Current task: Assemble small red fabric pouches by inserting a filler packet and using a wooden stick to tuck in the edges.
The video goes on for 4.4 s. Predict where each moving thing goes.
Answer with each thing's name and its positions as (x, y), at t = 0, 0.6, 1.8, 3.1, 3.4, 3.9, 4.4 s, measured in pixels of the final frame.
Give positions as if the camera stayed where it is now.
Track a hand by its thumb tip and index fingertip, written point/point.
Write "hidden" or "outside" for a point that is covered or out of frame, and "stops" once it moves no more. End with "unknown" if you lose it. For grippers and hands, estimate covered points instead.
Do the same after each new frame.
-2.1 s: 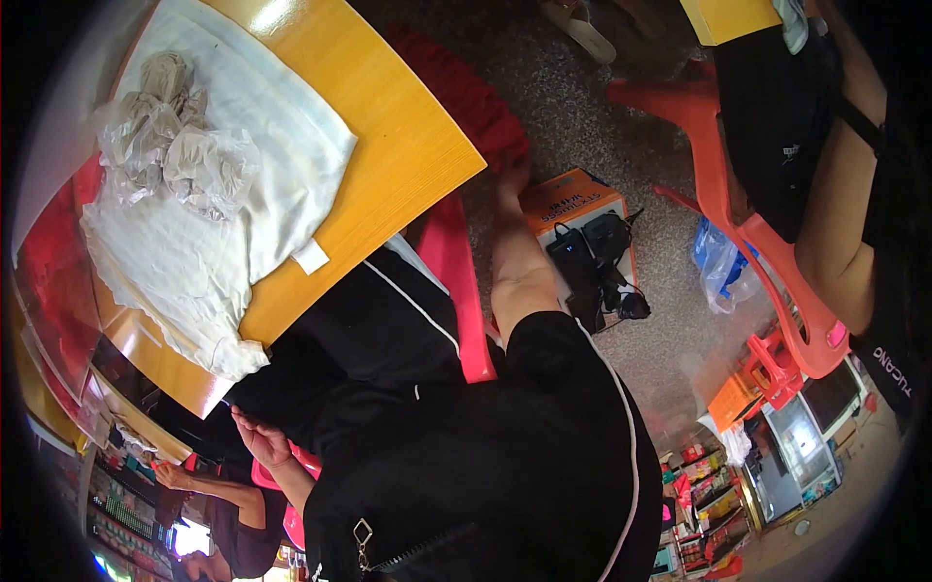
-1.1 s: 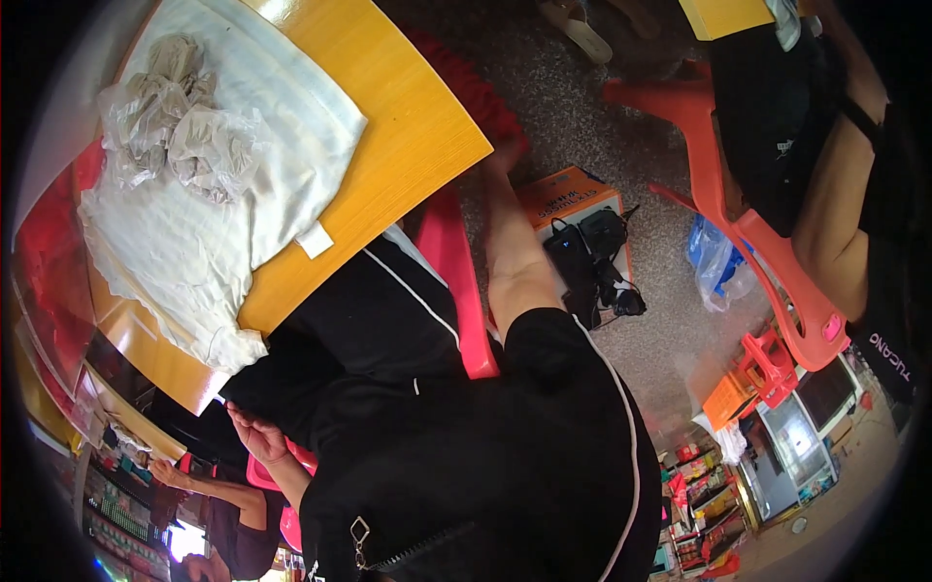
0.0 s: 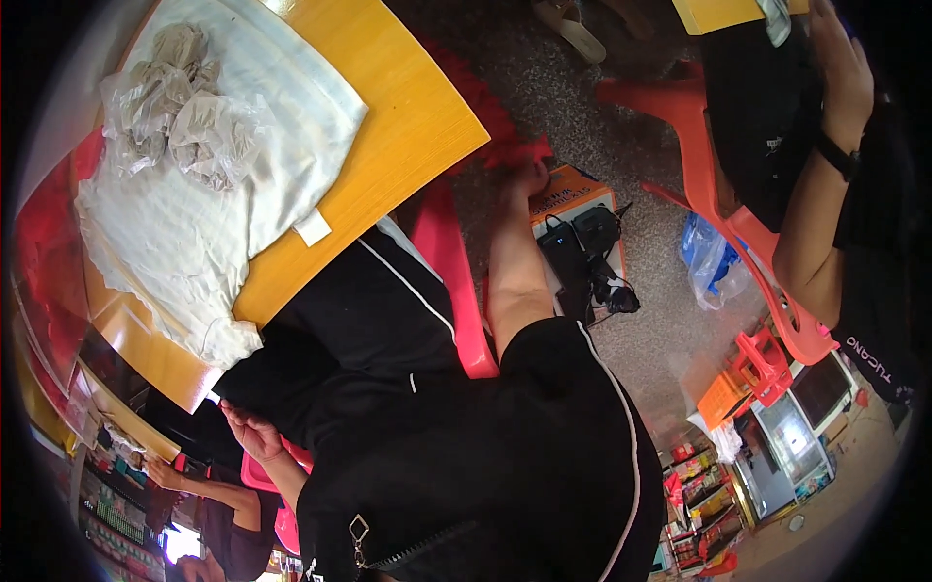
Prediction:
red fabric pouch: hidden hidden (95, 140) (95, 140) (95, 140) (114, 101) (127, 344)
left hand: (223, 413)/(221, 400) (225, 400)/(223, 387) outside unknown
right hand: (528, 150)/(530, 149) (525, 141)/(526, 135) (480, 286)/(452, 281) (228, 503)/(244, 522) (88, 247)/(93, 230) (122, 115)/(132, 92) (119, 346)/(124, 345)

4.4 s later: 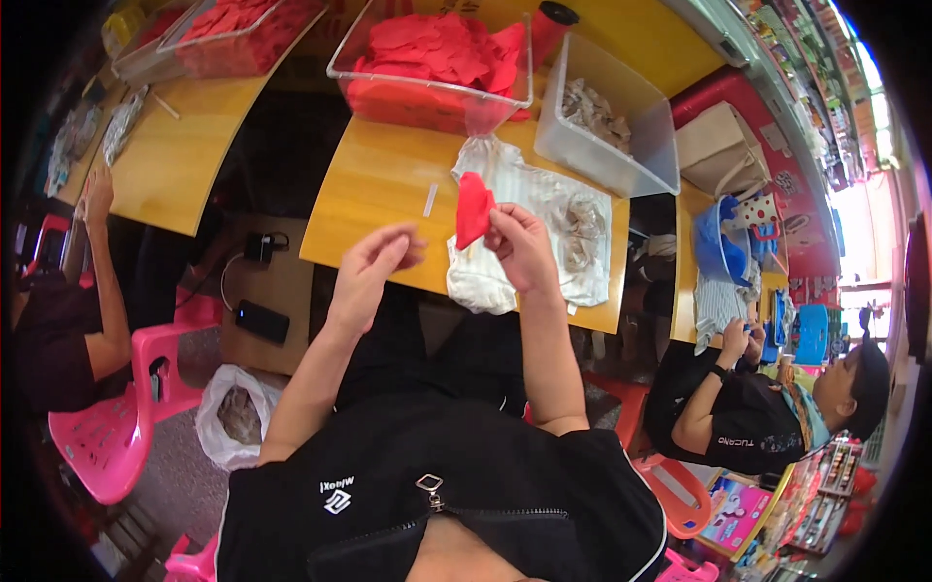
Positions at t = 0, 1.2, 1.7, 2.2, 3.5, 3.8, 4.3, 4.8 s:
red fabric pouch: (472, 210) (425, 276) (411, 269) (406, 269) (374, 248) (371, 249) (396, 269) (402, 267)
wooden stick: (479, 205) (479, 205) (479, 205) (479, 205) (427, 263) (434, 271) (438, 303) (441, 294)
left hand: (405, 242)/(418, 241) (415, 248)/(415, 257) (398, 243)/(405, 255) (393, 244)/(397, 256) (365, 233)/(374, 227) (367, 236)/(372, 228) (403, 266)/(399, 251) (414, 272)/(413, 264)
right hand: (495, 211)/(488, 214) (448, 275)/(449, 268) (419, 292)/(426, 277) (428, 286)/(431, 272) (473, 303)/(466, 287) (479, 307)/(470, 292) (468, 317)/(463, 305) (457, 318)/(448, 312)

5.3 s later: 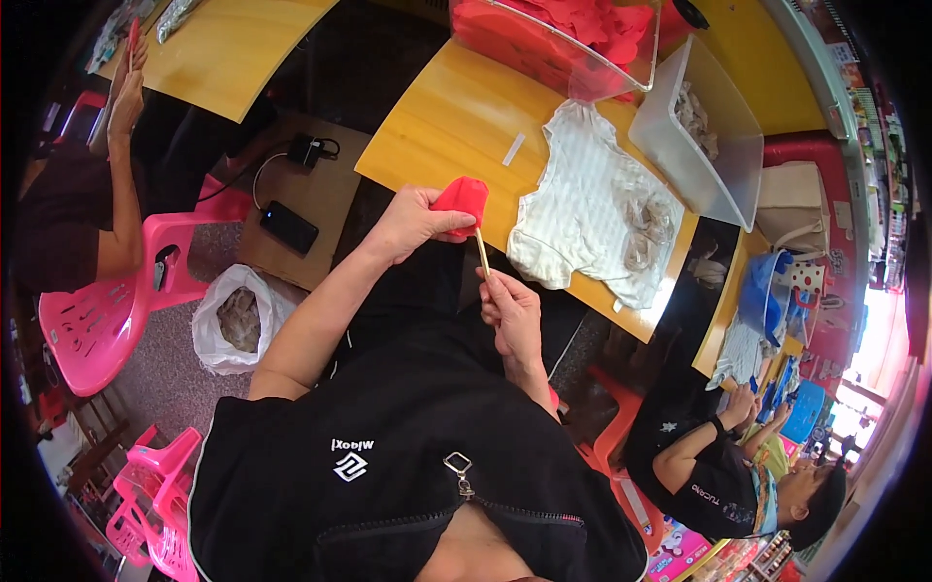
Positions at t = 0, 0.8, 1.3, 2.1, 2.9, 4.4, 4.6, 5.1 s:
left hand: (470, 216)/(471, 210) (451, 198)/(459, 200) (454, 196)/(463, 199) (446, 193)/(459, 201) (446, 201)/(453, 202) (457, 190)/(467, 187) (462, 192)/(470, 162) (447, 224)/(465, 166)
right hand: (493, 277)/(480, 270) (491, 252)/(475, 253) (490, 255)/(473, 258) (476, 259)/(461, 263) (475, 261)/(459, 268) (488, 265)/(472, 270) (481, 269)/(469, 268) (481, 258)/(465, 262)

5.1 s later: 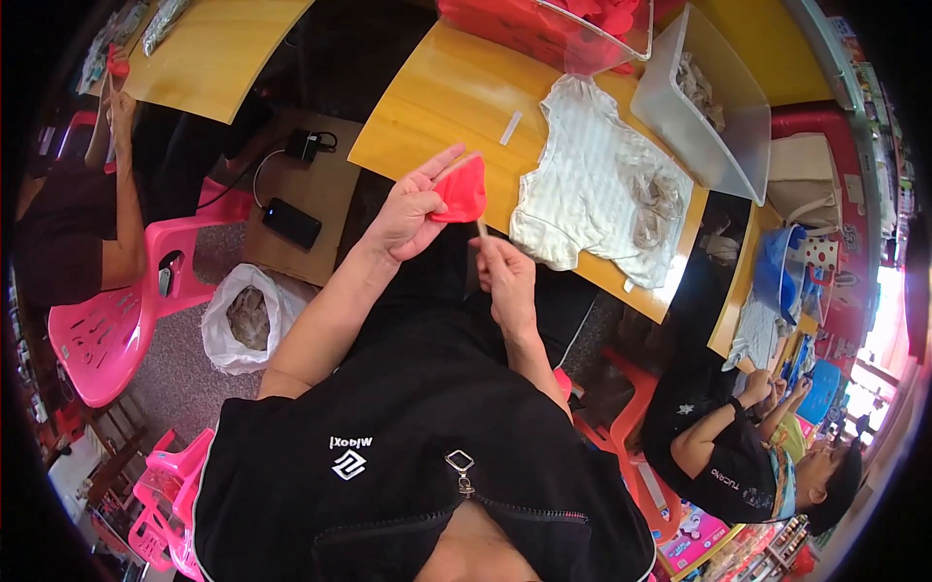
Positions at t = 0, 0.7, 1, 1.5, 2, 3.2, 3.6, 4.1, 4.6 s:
left hand: (446, 209)/(463, 148) (450, 191)/(466, 168) (449, 174)/(457, 175) (453, 158)/(465, 160) (441, 160)/(455, 165) (468, 196)/(470, 196) (451, 169)/(469, 173) (442, 166)/(460, 169) (445, 170)/(461, 171)

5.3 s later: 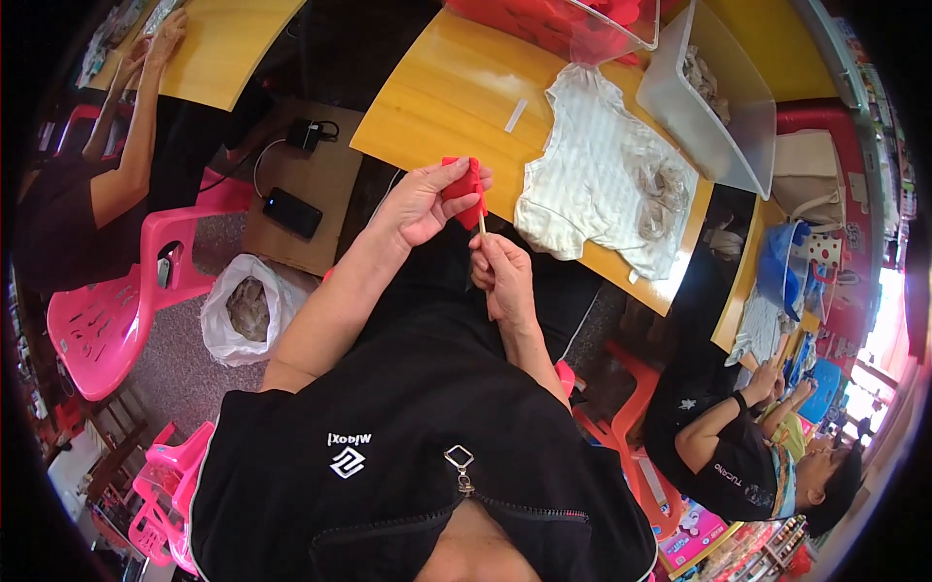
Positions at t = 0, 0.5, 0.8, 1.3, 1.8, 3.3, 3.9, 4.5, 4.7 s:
red fabric pouch: (465, 189) (472, 188) (470, 188) (479, 192) (488, 185) (480, 193) (489, 193) (481, 216) (481, 224)
wooden stick: (484, 230) (486, 246) (484, 242) (495, 230) (506, 227) (494, 232) (492, 246) (501, 245) (499, 250)
left hand: (460, 158)/(475, 162) (473, 168)/(487, 169) (465, 150)/(479, 153) (482, 162)/(492, 164) (490, 170)/(500, 164) (470, 166)/(484, 171) (487, 170)/(496, 175) (497, 218)/(497, 216) (496, 233)/(494, 230)
right hand: (492, 237)/(475, 245) (495, 235)/(482, 244) (488, 240)/(474, 249) (499, 237)/(481, 241) (513, 239)/(495, 244) (500, 239)/(484, 246) (501, 239)/(486, 245) (506, 255)/(493, 258) (503, 258)/(493, 259)

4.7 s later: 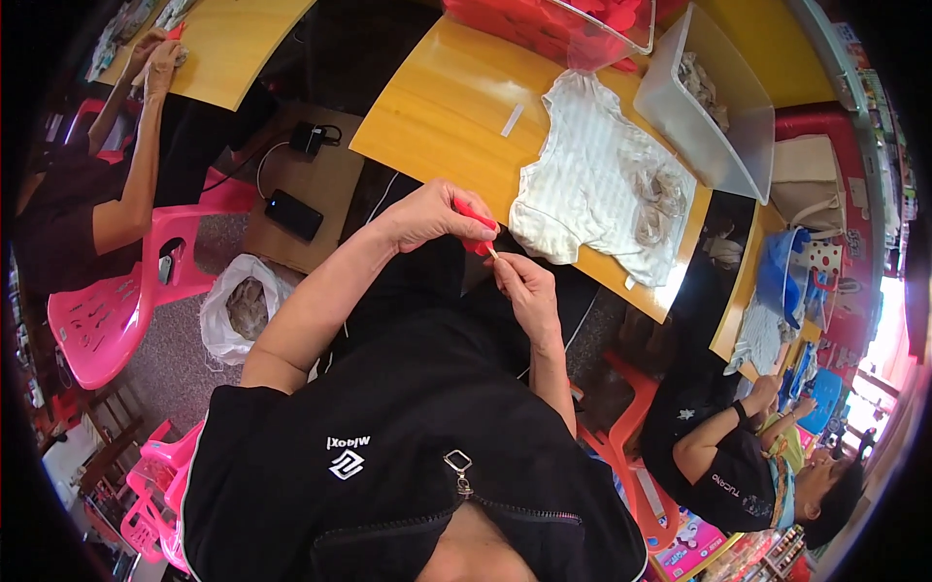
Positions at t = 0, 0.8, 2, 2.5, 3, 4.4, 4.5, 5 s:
red fabric pouch: (475, 226) (516, 194) (494, 193) (501, 205) (500, 211) hidden hidden (447, 232)
wooden stick: (494, 253) (512, 228) (503, 228) (573, 183) hidden (587, 166) stops
clear plastic bag of filler packets: (652, 224) (652, 224) (652, 224) (652, 224) (652, 224) (641, 193) (613, 206) (614, 198)
left hand: (490, 234)/(488, 232) (492, 194)/(496, 185) (463, 173)/(472, 177) (467, 174)/(478, 181) (471, 183)/(464, 168) unknown
right hand: (498, 261)/(488, 262) (518, 240)/(524, 229) (511, 249)/(517, 241) (544, 205)/(536, 203) (531, 199)/(534, 207) (662, 206)/(651, 203) (649, 221)/(648, 219) (611, 226)/(615, 216)

